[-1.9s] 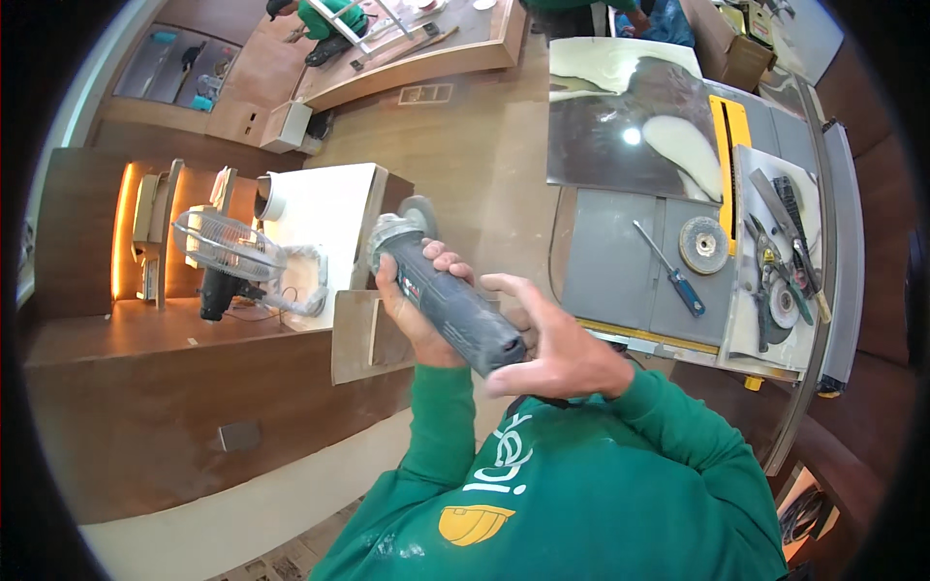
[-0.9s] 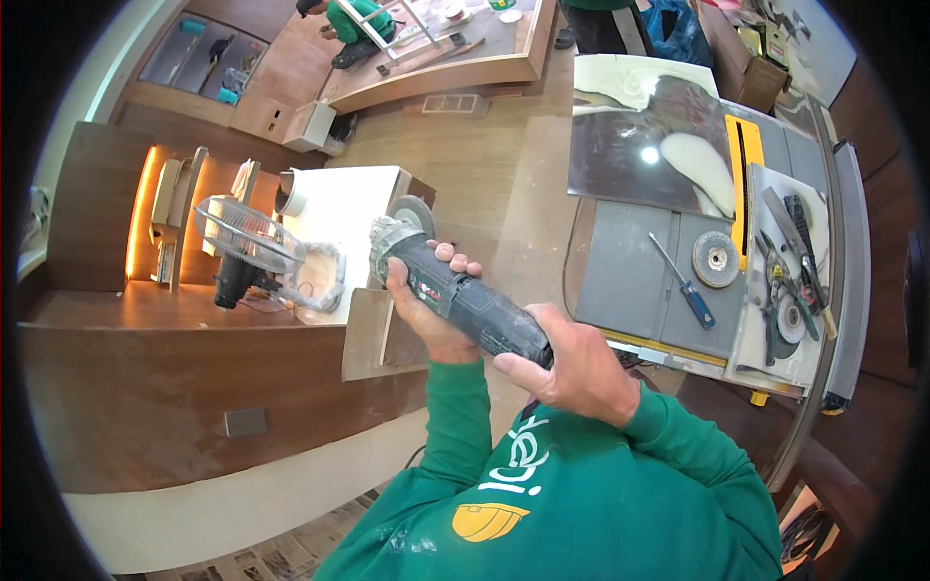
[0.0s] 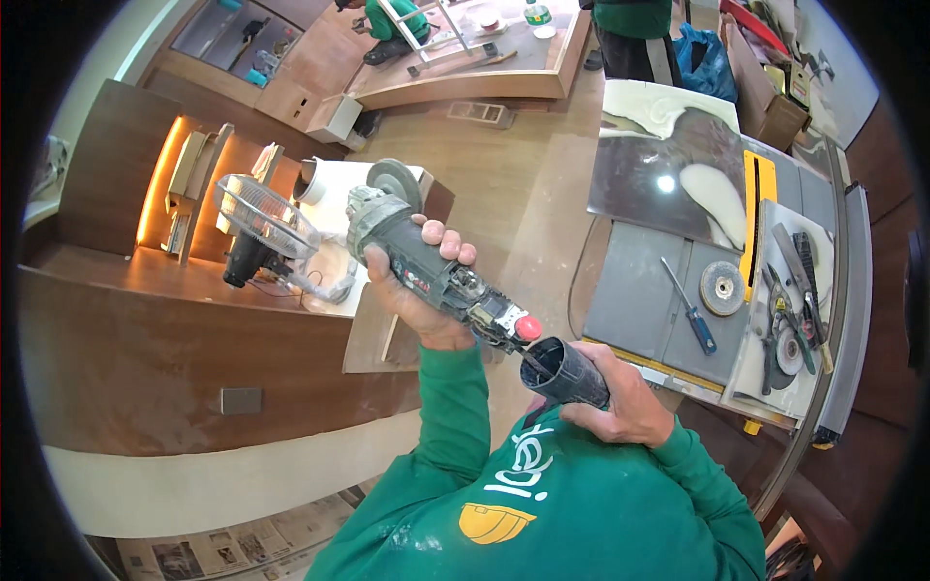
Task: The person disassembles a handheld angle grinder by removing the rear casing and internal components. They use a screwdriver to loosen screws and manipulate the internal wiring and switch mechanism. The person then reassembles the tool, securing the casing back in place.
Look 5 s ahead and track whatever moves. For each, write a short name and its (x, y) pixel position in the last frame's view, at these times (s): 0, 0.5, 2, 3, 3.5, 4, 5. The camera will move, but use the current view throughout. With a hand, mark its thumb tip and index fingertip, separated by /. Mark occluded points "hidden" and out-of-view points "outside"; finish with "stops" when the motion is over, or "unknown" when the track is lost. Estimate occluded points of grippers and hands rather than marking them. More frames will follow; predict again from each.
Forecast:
grey angle grinder body: (413, 256) (433, 261) (490, 260) (468, 220) (414, 213) (404, 227) (421, 234)
dark plastic rear casing: (570, 375) (578, 365) (594, 357) (619, 339) (619, 350) (596, 321) (570, 326)
left hand: (361, 255)/(415, 219) (385, 241)/(435, 228) (458, 227)/(493, 234) (452, 195)/(476, 195) (366, 190)/(401, 170) (362, 200)/(393, 192) (383, 198)/(410, 194)
right hand: (565, 415)/(572, 349) (573, 394)/(583, 347) (601, 347)/(589, 319) (617, 391)/(622, 335) (622, 404)/(613, 366) (623, 381)/(620, 374) (611, 378)/(623, 375)

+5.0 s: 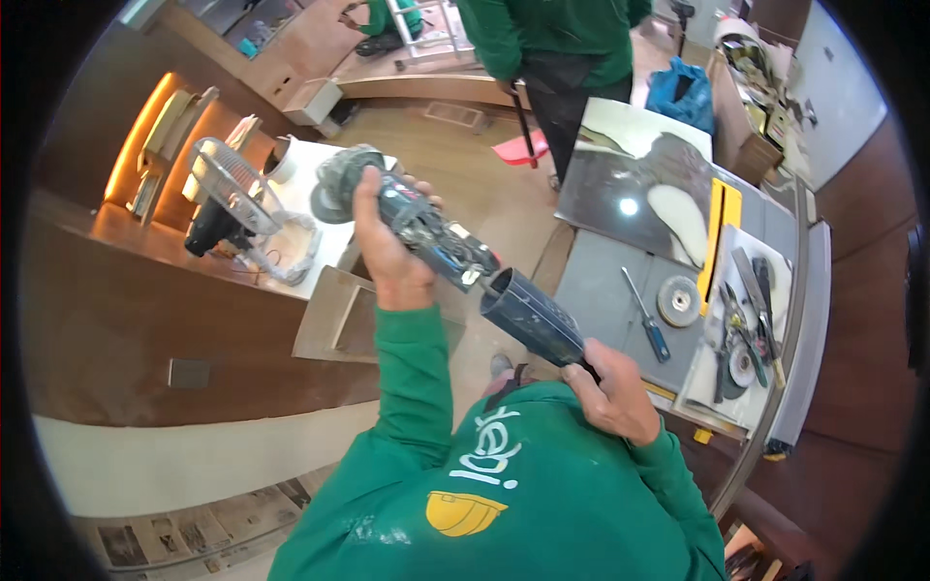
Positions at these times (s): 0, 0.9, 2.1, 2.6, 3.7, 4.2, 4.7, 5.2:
grey angle grinder body: (398, 212) (409, 200) (445, 164) (560, 134) (506, 150) (520, 161) (483, 150) (475, 154)
dark plastic rear casing: (533, 318) (543, 312) (560, 301) (600, 284) (599, 286) (605, 296) (595, 303) (584, 304)
left hand: (368, 171)/(393, 172) (379, 164)/(409, 165) (424, 134)/(455, 132) (571, 115)/(572, 101) (501, 127)/(533, 126) (503, 127)/(537, 128) (461, 121)/(490, 105) (456, 123)/(485, 117)
right hand: (571, 370)/(583, 369) (567, 357)/(580, 360) (597, 385)/(582, 377) (630, 376)/(617, 367) (622, 360)/(607, 350) (625, 370)/(617, 362) (615, 366)/(607, 356) (605, 363)/(611, 351)

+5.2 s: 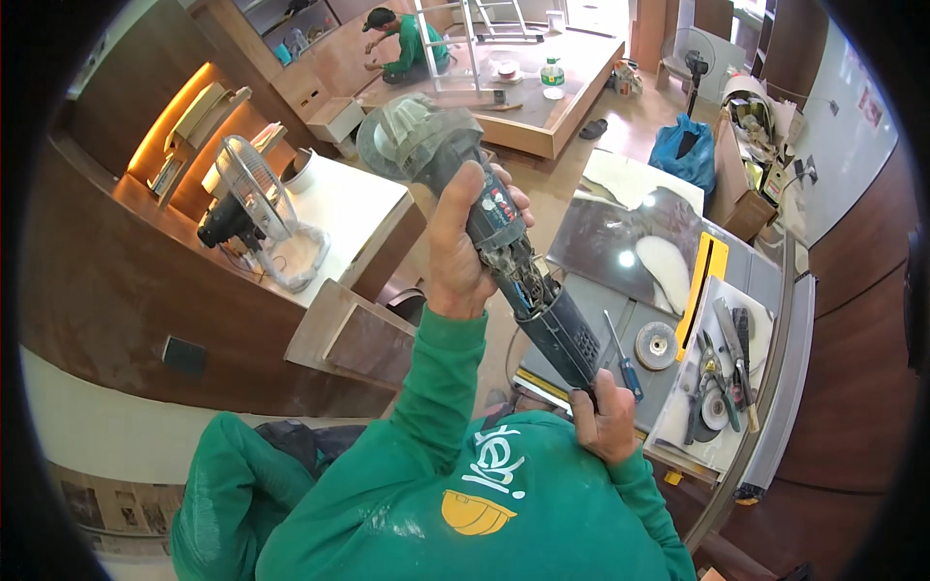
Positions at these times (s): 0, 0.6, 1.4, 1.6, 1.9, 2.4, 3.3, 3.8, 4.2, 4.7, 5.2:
grey angle grinder body: (474, 192) (496, 201) (509, 212) (516, 215) (506, 218) (507, 221) (485, 227) (486, 250) (471, 235) (458, 230) (468, 229)
dark plastic rear casing: (561, 337) (558, 327) (559, 328) (560, 326) (557, 320) (553, 315) (535, 311) (527, 308) (514, 300) (513, 309) (515, 297)
left hand: (461, 164)/(487, 162) (501, 185)/(521, 179) (509, 209)/(527, 173) (518, 215)/(534, 177) (513, 225)/(527, 187) (515, 223)/(537, 191) (444, 187)/(486, 204) (461, 221)/(491, 241) (446, 207)/(476, 223) (410, 231)/(478, 202) (438, 198)/(477, 209)
right hand: (576, 393)/(583, 382) (571, 379)/(568, 367) (553, 378)/(551, 345) (564, 380)/(551, 339) (559, 367)/(549, 335) (549, 357)/(548, 333) (511, 367)/(552, 306) (512, 351)/(552, 325) (508, 344)/(543, 314) (500, 345)/(531, 277) (641, 372)/(621, 294)

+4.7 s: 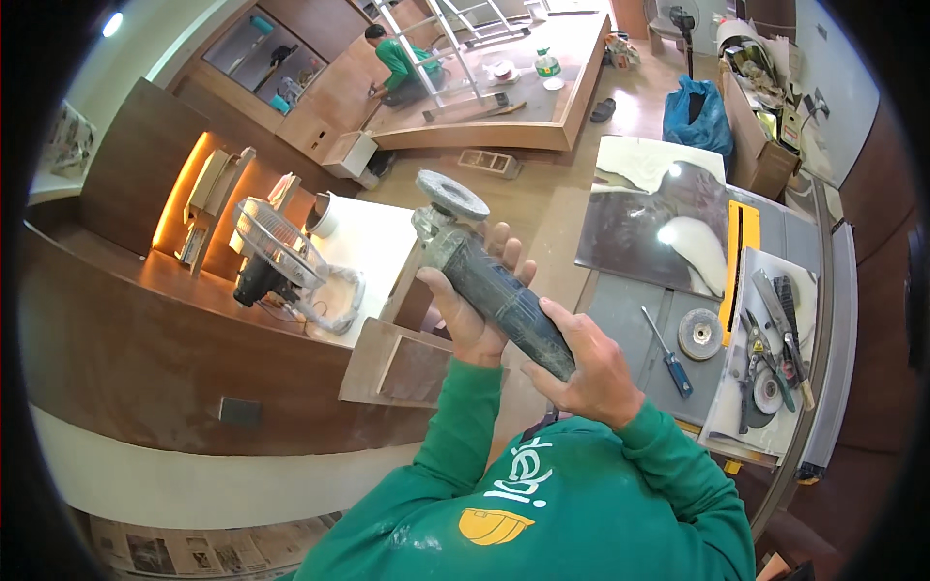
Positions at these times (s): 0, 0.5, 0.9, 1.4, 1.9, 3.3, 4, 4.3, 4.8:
grey angle grinder body: (468, 264) (482, 257) (492, 269) (494, 289) (521, 315) (511, 289) (528, 305) (543, 319) (546, 322)
dark plastic rear casing: (536, 334) (541, 316) (534, 316) (532, 353) (548, 356) (573, 370) (593, 441) stops
left hand: (420, 275)/(485, 228) (445, 232)/(487, 235) (473, 244)/(504, 254) (471, 259)/(509, 272) (495, 290)/(528, 297) (484, 260)/(520, 275) (497, 264)/(529, 278) (520, 271)/(540, 287) (527, 274)/(546, 290)
right hand: (531, 371)/(548, 299) (661, 396)/(637, 309) (541, 323)/(539, 295) (566, 316)/(548, 320) (613, 256)/(557, 273) (566, 393)/(565, 370) (598, 394)/(598, 365) (584, 395)/(588, 361) (586, 399)/(579, 376)

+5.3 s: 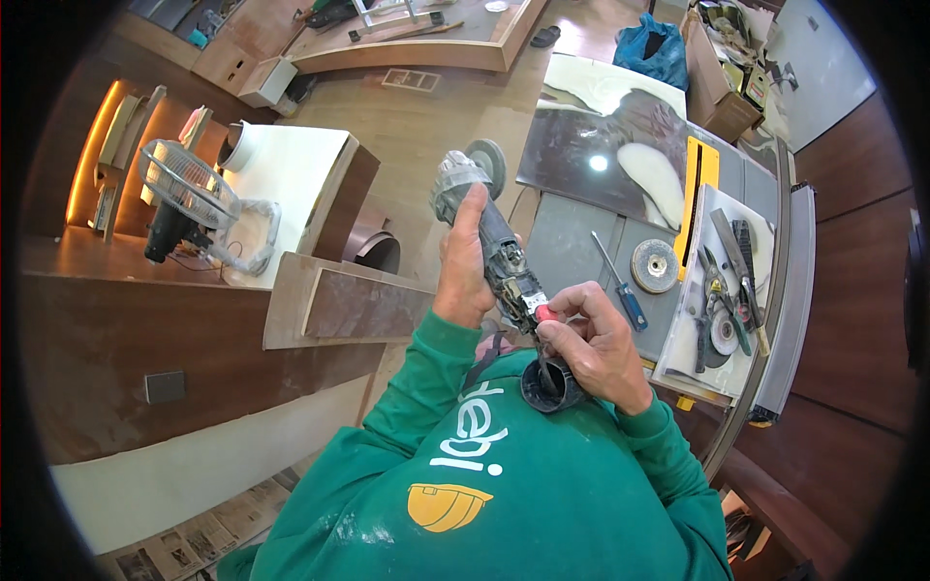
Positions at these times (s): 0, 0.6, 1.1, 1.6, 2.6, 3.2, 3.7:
grey angle grinder body: (496, 241) (488, 237) (495, 247) (500, 248) (497, 243) (485, 237) (471, 230)
dark plastic rear casing: (549, 383) (553, 385) (551, 386) (558, 382) (553, 384) (540, 392) (534, 399)
left hand: (476, 185)/(493, 202) (446, 184)/(484, 203) (472, 190)/(491, 208) (478, 189)/(494, 203) (478, 194)/(491, 207) (458, 193)/(480, 209) (423, 202)/(491, 200)
right hand: (545, 330)/(555, 309) (557, 338)/(568, 306) (553, 338)/(555, 308) (556, 319)/(567, 312) (533, 318)/(554, 306) (514, 323)/(551, 315) (499, 355)/(546, 313)

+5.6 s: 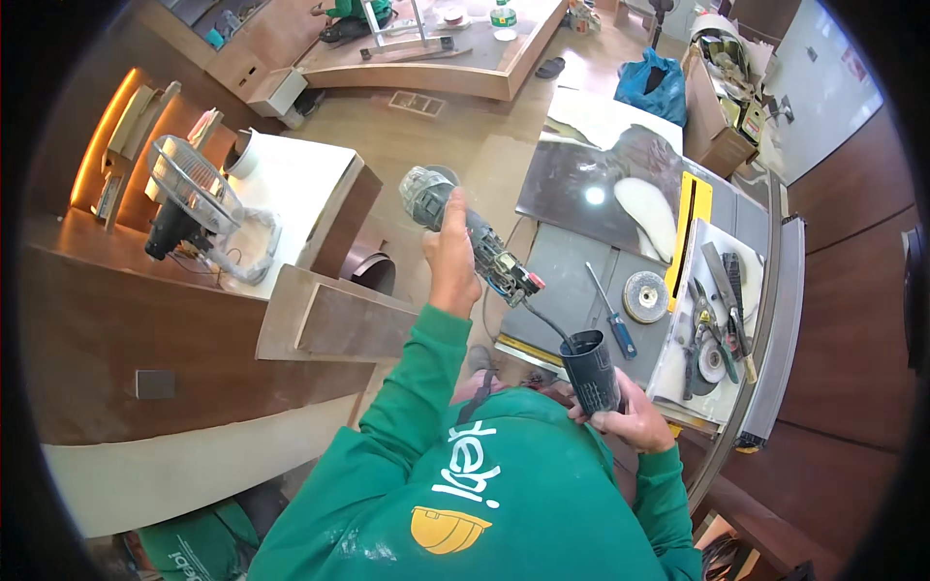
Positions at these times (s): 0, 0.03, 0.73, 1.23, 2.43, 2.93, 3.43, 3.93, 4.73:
grey angle grinder body: (474, 238) (478, 239) (528, 269) (524, 270) (500, 249) (458, 241) (437, 227) (442, 210) (449, 210)
dark plastic rear casing: (591, 373) (593, 374) (596, 397) (592, 396) (582, 366) (561, 340) (541, 325) (541, 322) (535, 329)
left hand: (456, 190)/(466, 206) (460, 190)/(469, 207) (527, 224)/(527, 244) (521, 225)/(527, 243) (494, 206)/(499, 220) (448, 197)/(457, 214) (420, 187)/(434, 197) (421, 171)/(436, 182) (424, 168)/(445, 183)
right hand: (598, 405)/(582, 372) (598, 414)/(585, 376) (613, 419)/(592, 427) (611, 426)/(590, 443) (584, 416)/(591, 400) (572, 382)/(593, 350) (561, 365)/(561, 369) (559, 357)/(563, 362) (559, 367)/(560, 358)

